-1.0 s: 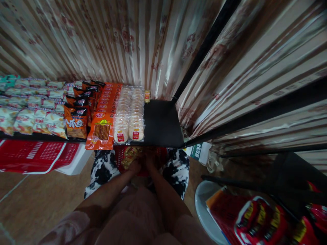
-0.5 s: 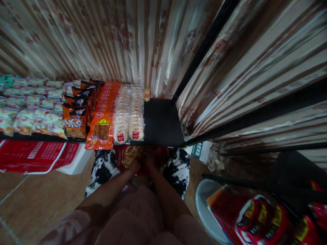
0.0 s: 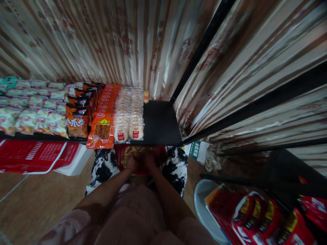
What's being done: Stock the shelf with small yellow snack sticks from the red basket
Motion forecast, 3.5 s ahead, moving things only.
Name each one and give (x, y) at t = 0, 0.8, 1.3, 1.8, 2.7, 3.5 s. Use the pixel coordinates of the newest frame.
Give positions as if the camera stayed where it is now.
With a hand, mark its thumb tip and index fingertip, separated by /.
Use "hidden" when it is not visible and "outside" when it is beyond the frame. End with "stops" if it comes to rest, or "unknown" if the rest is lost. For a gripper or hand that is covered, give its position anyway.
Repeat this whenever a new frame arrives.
small yellow snack packet: hidden (139, 156) (140, 157) (146, 160) (152, 148) (163, 134)
left hand: (136, 160)/(133, 153) (135, 161)/(135, 157) (137, 162)/(138, 159) unknown
right hand: (144, 155)/(142, 155) (145, 154)/(141, 154) (146, 154)/(143, 153) (151, 153)/(148, 152) (154, 149)/(154, 145) (165, 138)/(165, 134)

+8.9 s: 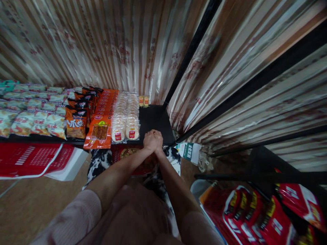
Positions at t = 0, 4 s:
left hand: (157, 136)/(158, 131) (149, 157)/(148, 152)
right hand: (153, 136)/(150, 134) (158, 150)/(155, 147)

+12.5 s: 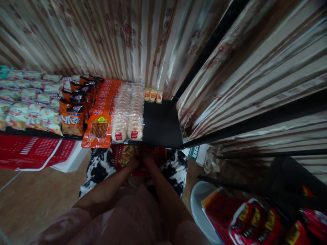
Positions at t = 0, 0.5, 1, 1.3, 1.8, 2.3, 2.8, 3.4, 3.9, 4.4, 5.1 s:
small yellow snack packet: hidden hidden (145, 158) (149, 159) (154, 157) (157, 154) (162, 150) (162, 147) (164, 145) (164, 140) (165, 131)
right hand: (143, 157)/(141, 158) (145, 157)/(141, 156) (152, 161)/(146, 157) (157, 165)/(150, 160) (159, 166)/(158, 160) (160, 159)/(160, 151) (165, 156)/(165, 149) (166, 155)/(164, 148) (171, 152)/(166, 147) (171, 145)/(170, 137) (167, 136)/(169, 131)

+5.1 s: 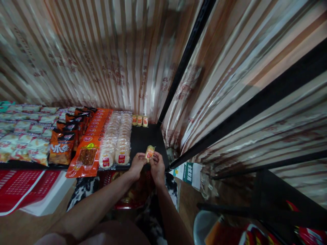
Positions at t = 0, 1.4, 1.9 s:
small yellow snack packet: (150, 153) (153, 131) (153, 126)
right hand: (151, 157)/(153, 153) (153, 137)/(155, 132) (151, 132)/(157, 126)

